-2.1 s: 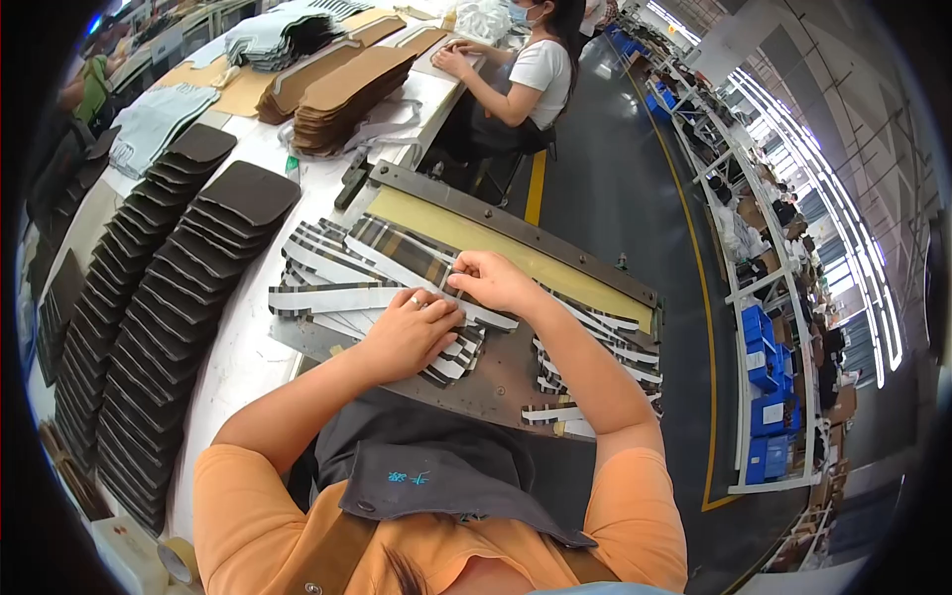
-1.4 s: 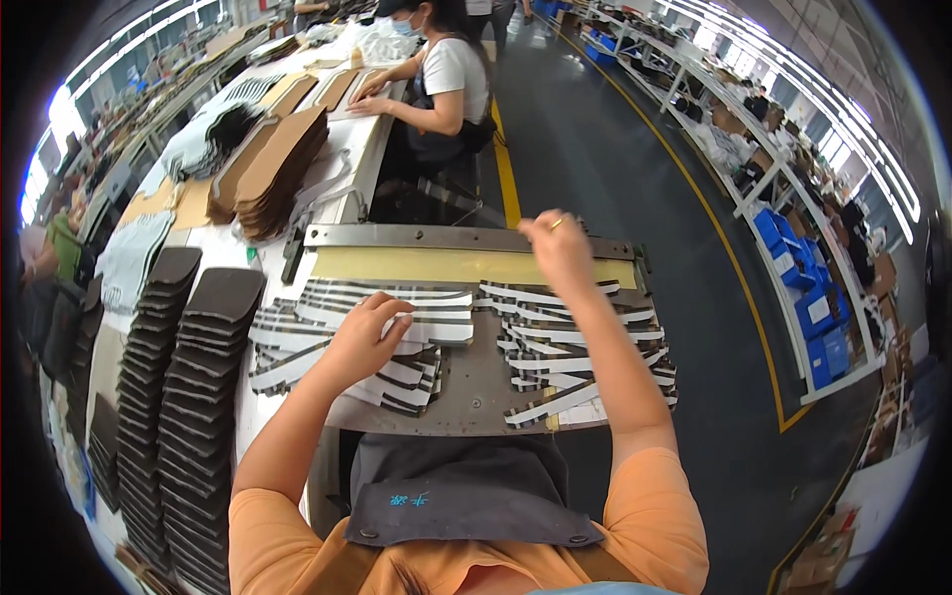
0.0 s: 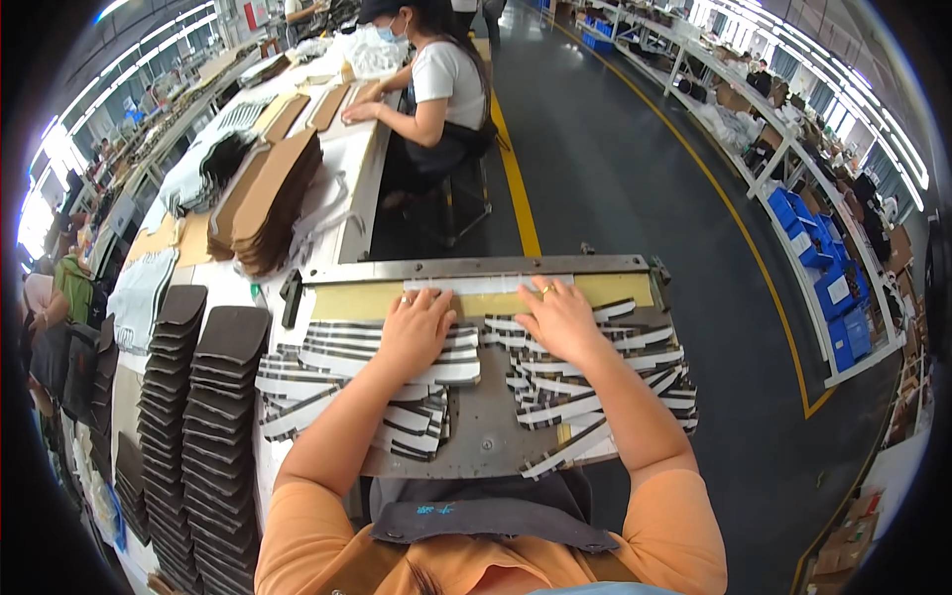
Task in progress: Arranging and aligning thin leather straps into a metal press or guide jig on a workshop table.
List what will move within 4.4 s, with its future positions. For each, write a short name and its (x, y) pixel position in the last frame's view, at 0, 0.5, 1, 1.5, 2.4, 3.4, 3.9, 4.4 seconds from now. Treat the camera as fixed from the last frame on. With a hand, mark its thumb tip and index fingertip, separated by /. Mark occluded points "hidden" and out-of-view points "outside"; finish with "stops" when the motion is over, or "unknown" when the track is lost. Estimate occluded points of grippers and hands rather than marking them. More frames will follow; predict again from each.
white strap with plaid edges: (488, 284) (489, 285) (481, 286) (602, 315) hidden hidden hidden hidden
white strap with plaid edges: hidden hidden hidden hidden (445, 300) (478, 284) (461, 283) (464, 286)
left hand: (450, 316)/(447, 295) (454, 315)/(446, 299) (459, 310)/(450, 303) (456, 309)/(461, 306) (459, 311)/(450, 291) (424, 304)/(406, 289) (434, 312)/(436, 298) (433, 314)/(435, 293)
right hand: (519, 319)/(524, 287) (512, 320)/(522, 292) (528, 294)/(530, 277) (650, 312)/(640, 307) (504, 288)/(503, 286) (555, 267)/(556, 267) (534, 266)/(538, 259) (513, 308)/(509, 291)

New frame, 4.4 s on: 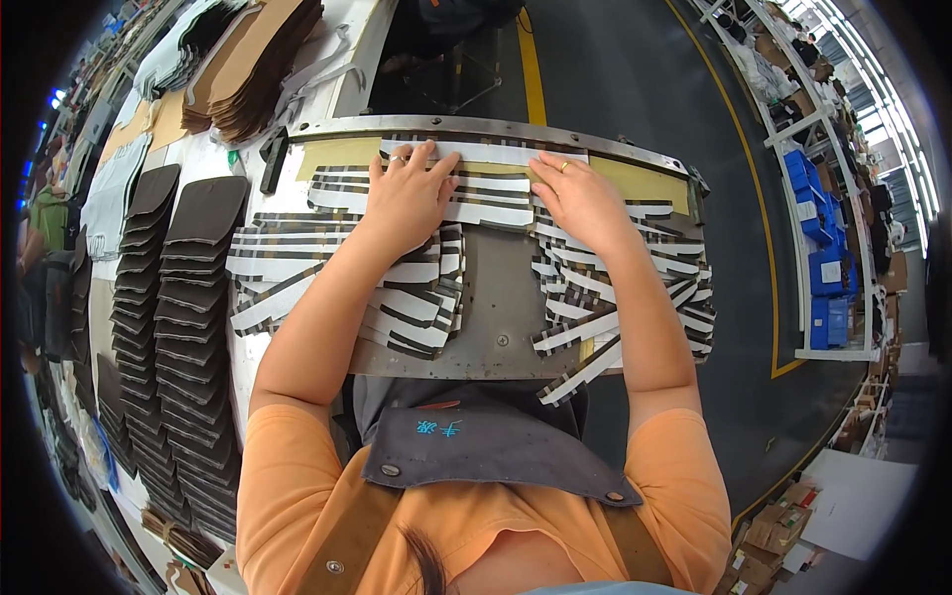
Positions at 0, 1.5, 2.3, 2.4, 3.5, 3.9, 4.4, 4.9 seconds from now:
white strap with plaid edges: (485, 153) (596, 208) hidden hidden hidden hidden hidden hidden
white strap with plaid edges: hidden (414, 176) (454, 154) (457, 159) (473, 155) (423, 155) (432, 154) (486, 148)
left hand: (445, 182)/(449, 157) (442, 171)/(429, 151) (457, 194)/(453, 173) (454, 189)/(448, 166) (451, 180)/(454, 152) stops
right hand: (540, 186)/(535, 166) (644, 238)/(638, 219) (558, 144)/(560, 145) (569, 146)/(571, 147) (545, 169)/(543, 155) (499, 138)/(502, 136) (581, 127)/(582, 119) (545, 188)/(545, 164)

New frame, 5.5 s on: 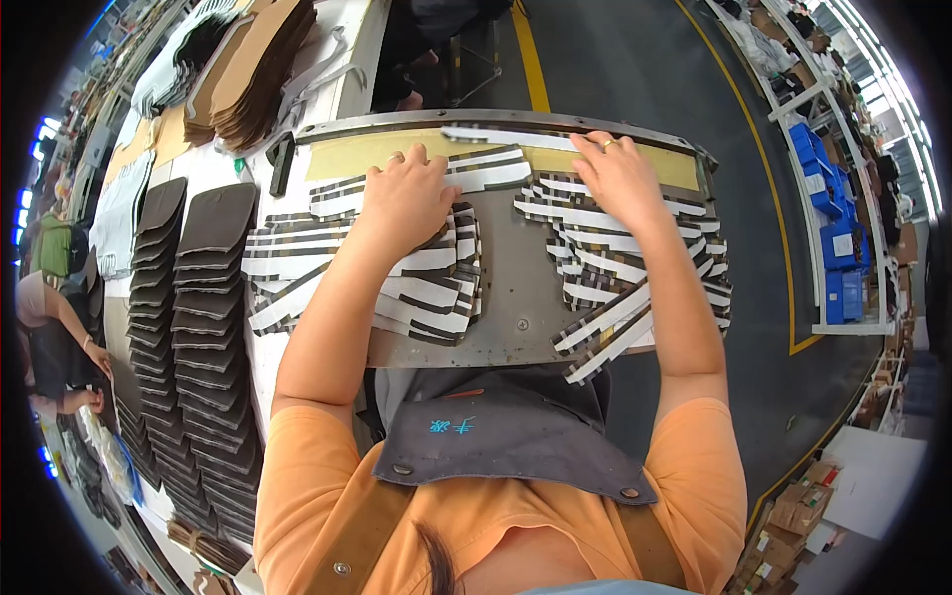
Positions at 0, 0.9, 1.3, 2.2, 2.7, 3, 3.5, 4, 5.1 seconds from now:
white strap with plaid edges: (533, 140) (634, 206) (634, 206) hidden hidden hidden hidden hidden hidden
white strap with plaid edges: hidden (486, 155) (483, 138) (481, 143) (478, 136) (493, 139) (600, 192) hidden hidden
white strap with plaid edges: hidden hidden (473, 161) (473, 161) (473, 161) (478, 162) (470, 135) (482, 136) (563, 161)
left hand: (449, 189)/(432, 176) (476, 188)/(475, 165) (463, 179)/(459, 157) (459, 172)/(454, 145) (463, 182)/(449, 171) (460, 182)/(454, 175) (449, 171)/(444, 146) (448, 173)/(446, 141) (495, 169)/(488, 136)
right hand: (582, 161)/(581, 137) (555, 134)/(560, 140) (579, 132)/(587, 136) (549, 170)/(550, 146) (549, 145)/(561, 136) (557, 150)/(563, 143) (658, 181)/(652, 176) (538, 173)/(538, 146) (639, 322)/(644, 244)

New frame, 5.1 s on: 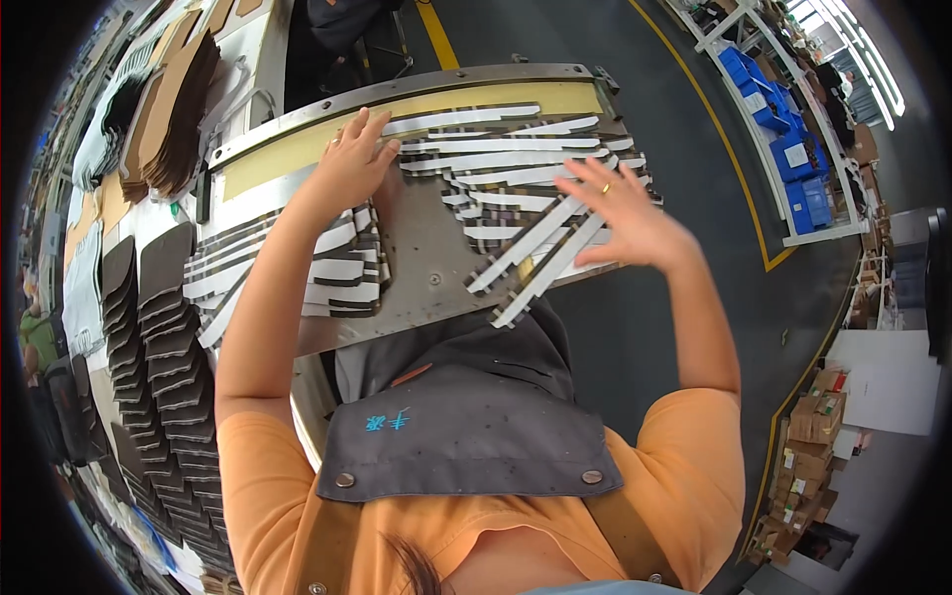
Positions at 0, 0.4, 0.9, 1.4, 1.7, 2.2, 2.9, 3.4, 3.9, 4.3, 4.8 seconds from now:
white strap with plaid edges: (454, 118) (520, 117) (520, 117) hidden hidden hidden hidden hidden hidden hidden hidden
bundle of folded white plaid straps: (535, 201) (530, 168) (521, 167) (506, 170) (504, 193) (433, 361) (245, 431) (262, 403) (272, 407) (275, 409) (214, 370)
left hand: (391, 143)/(382, 116) (431, 123)/(424, 103) (433, 107)/(426, 96) (421, 130)/(424, 119) (535, 336)/(533, 319) (448, 353)/(475, 325) (225, 389)/(220, 379) (268, 402)/(229, 396) (274, 407)/(242, 408) (262, 409)/(243, 391) (229, 395)/(220, 378)
right hand: (572, 257)/(556, 177) (532, 194)/(545, 132) (607, 138)/(615, 125) (549, 105)/(547, 82) (488, 176)/(478, 139) (463, 364)/(445, 327) (303, 476)/(299, 445) (286, 407)/(276, 368) (281, 404)/(256, 381) (279, 394)/(253, 368) (292, 426)/(279, 415)

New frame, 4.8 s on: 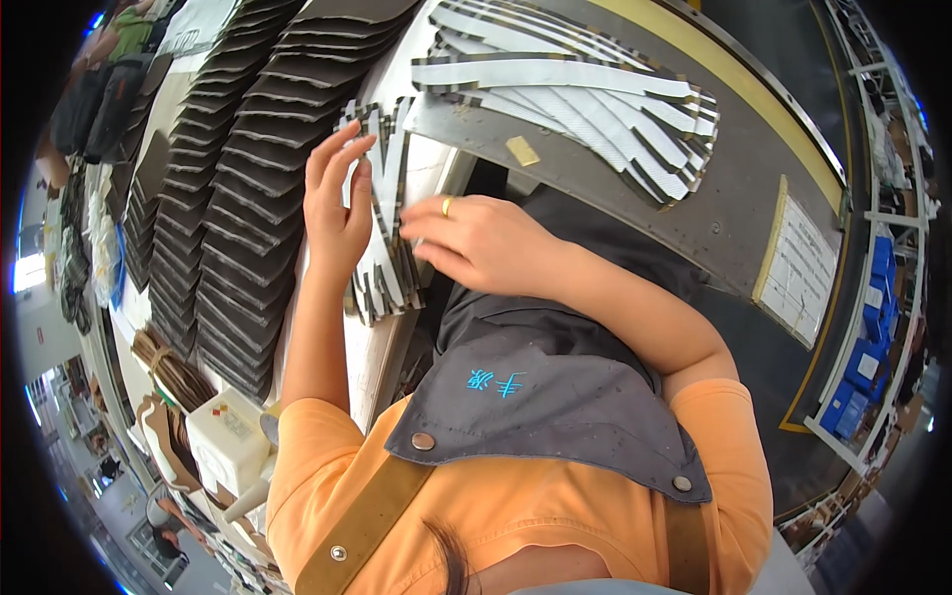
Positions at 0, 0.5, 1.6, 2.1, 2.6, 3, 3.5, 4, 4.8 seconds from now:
white strap with plaid edges: (558, 73) (565, 85) (711, 59) (718, 58) (727, 61) (787, 165) (819, 188) stops
white strap with plaid edges: hidden hidden hidden hidden hidden (658, 83) (658, 83) (707, 48) (723, 53)
white strap with plaid edges: hidden hidden hidden hidden hidden hidden hidden (696, 76) (670, 74)
left hand: (363, 165)/(373, 139) (599, 178)/(626, 137) (668, 69)/(673, 49) (672, 66)/(680, 46) (675, 63)/(671, 51) (674, 25)/(665, 24) (676, 47)/(670, 52) (687, 82)/(686, 68) (671, 74)/(667, 50)
right hand: (430, 251)/(421, 227) (613, 84)/(603, 70) (708, 105)/(715, 77) (732, 121)/(737, 96) (727, 113)/(733, 90) (800, 198)/(800, 186) (712, 95)/(710, 81) (767, 105)/(765, 97) (740, 113)/(748, 100)

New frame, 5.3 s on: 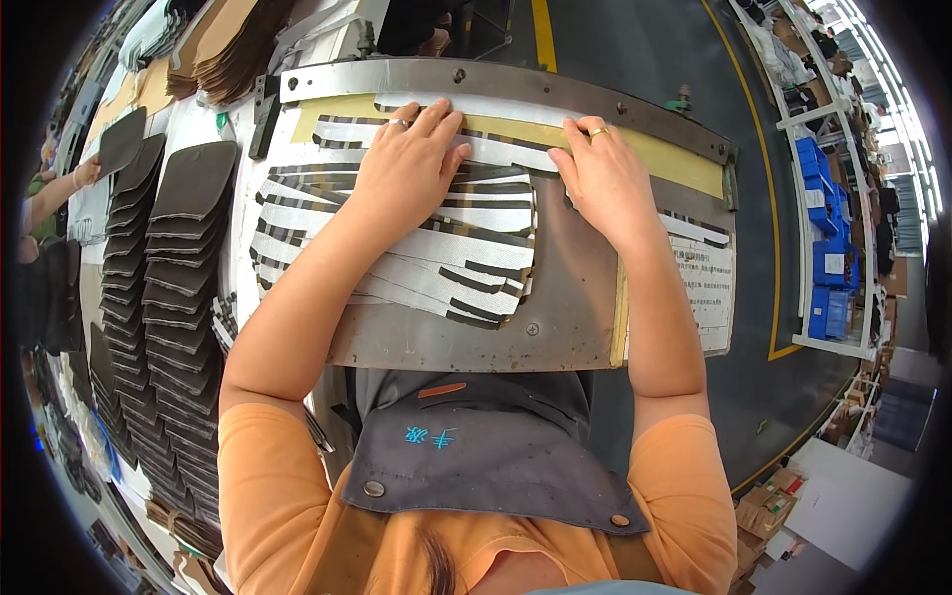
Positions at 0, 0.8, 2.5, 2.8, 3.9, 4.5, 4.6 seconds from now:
white strap with plaid edges: (485, 109) (620, 184) (660, 223) stops
white strap with plaid edges: (464, 144) (468, 109) (624, 211) stops
white strap with plaid edges: hidden hidden (435, 177) (429, 158) (487, 110) (507, 105) (509, 104)
left hand: (460, 145)/(455, 112) (443, 133)/(442, 91) (441, 103)/(441, 99) (423, 88)/(431, 87) (463, 164)/(458, 140) (457, 134)/(459, 103) (461, 137)/(461, 108)
right hand: (555, 154)/(572, 124) (658, 191)/(663, 169) (545, 168)/(547, 161) (535, 135)/(545, 137) (568, 105)/(577, 106) (566, 152)/(566, 121) (566, 153)/(567, 121)

